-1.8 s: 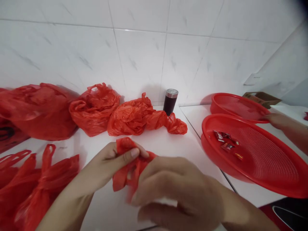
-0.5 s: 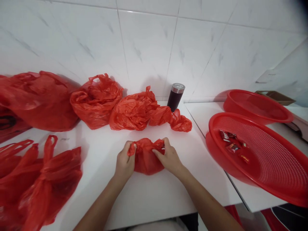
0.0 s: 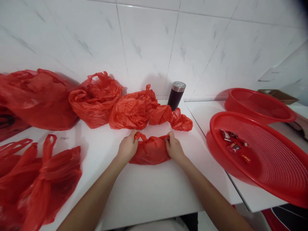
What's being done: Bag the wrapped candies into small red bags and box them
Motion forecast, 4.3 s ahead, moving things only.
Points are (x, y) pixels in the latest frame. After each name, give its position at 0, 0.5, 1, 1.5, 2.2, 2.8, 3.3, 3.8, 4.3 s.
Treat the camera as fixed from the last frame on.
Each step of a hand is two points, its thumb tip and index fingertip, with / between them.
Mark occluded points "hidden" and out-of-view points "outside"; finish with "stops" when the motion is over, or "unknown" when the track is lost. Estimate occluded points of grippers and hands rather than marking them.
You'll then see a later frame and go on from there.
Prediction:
small red bag of candies: (150, 151) (151, 147) (151, 147) (153, 147) (156, 161) (156, 161) (157, 167) (142, 167) (139, 180)
left hand: (137, 137)/(139, 136) (138, 138)/(140, 132) (128, 135)/(125, 144) (126, 141)/(126, 146) (153, 161)/(150, 155) (155, 158)/(156, 159) (147, 157)/(150, 164) (108, 154)/(113, 161) (120, 178)/(122, 178)
right hand: (167, 139)/(167, 139) (168, 138)/(167, 137) (172, 137)/(172, 136) (171, 136)/(173, 135) (153, 144)/(154, 151) (155, 138)/(154, 147) (164, 135)/(157, 141) (164, 136)/(161, 147) (159, 134)/(156, 129)

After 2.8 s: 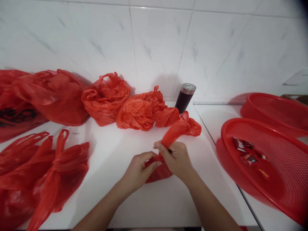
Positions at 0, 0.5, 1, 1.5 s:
small red bag of candies: (160, 166) (160, 172) (145, 170) (141, 184)
left hand: (159, 162)/(160, 163) (151, 161)/(154, 168) (113, 153)/(118, 161) (122, 180)/(124, 180)
right hand: (160, 142)/(158, 151) (169, 140)/(162, 145) (169, 141)/(166, 152) (164, 139)/(162, 133)

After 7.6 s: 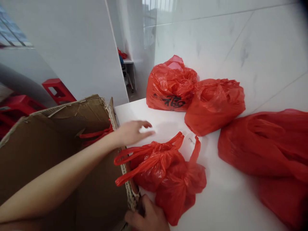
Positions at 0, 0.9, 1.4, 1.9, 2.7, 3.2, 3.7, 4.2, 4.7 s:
knotted red bag of candies: (154, 156) (92, 139) (112, 146) (108, 149) (108, 149) hidden hidden hidden hidden
knotted red bag of candies: (159, 170) (159, 170) (159, 170) (159, 170) (90, 127) (99, 141) (108, 156) stops
knotted red bag of candies: (181, 187) (181, 187) (181, 187) (181, 187) (181, 187) (181, 187) (181, 187) (184, 186) (91, 124)
left hand: (150, 133)/(149, 127) (89, 134)/(91, 136) (115, 144)/(114, 143) (115, 114)/(113, 112) (87, 121)/(91, 115) unknown

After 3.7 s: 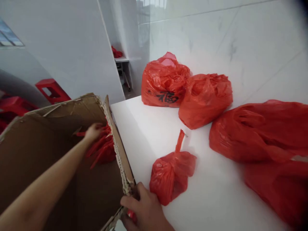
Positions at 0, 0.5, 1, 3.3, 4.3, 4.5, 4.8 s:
knotted red bag of candies: (172, 175) (176, 173) (87, 121) hidden hidden hidden hidden

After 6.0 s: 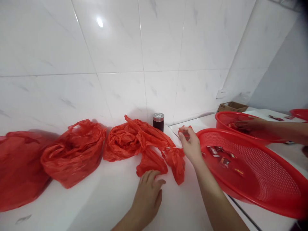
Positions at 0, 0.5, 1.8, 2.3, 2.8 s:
small red plastic bag: hidden (187, 133) (157, 179) (148, 188) (143, 211)
left hand: (155, 189)/(164, 182) (148, 185)/(154, 175) (95, 211)/(92, 230) unknown
right hand: (179, 133)/(178, 130) (176, 128)/(179, 125) (183, 156)/(183, 152) (163, 192)/(165, 201) outside/(148, 194)

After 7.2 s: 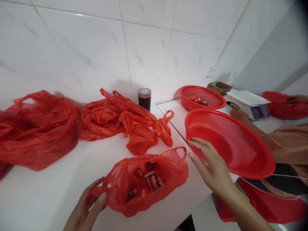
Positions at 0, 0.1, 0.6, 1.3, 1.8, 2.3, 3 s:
small red plastic bag: (144, 182) (143, 182) (115, 199) outside (64, 220) (112, 193) (107, 177)
bunch of wrapped candies: (148, 180) (148, 180) (114, 202) hidden hidden hidden hidden
left hand: (104, 190)/(103, 178) (99, 193)/(99, 190) unknown
right hand: (190, 156)/(188, 142) (178, 161)/(178, 143) (175, 127)/(171, 117) (51, 174)/(45, 167) (69, 223)/(64, 225) (102, 164)/(89, 162) (147, 140)/(146, 141)

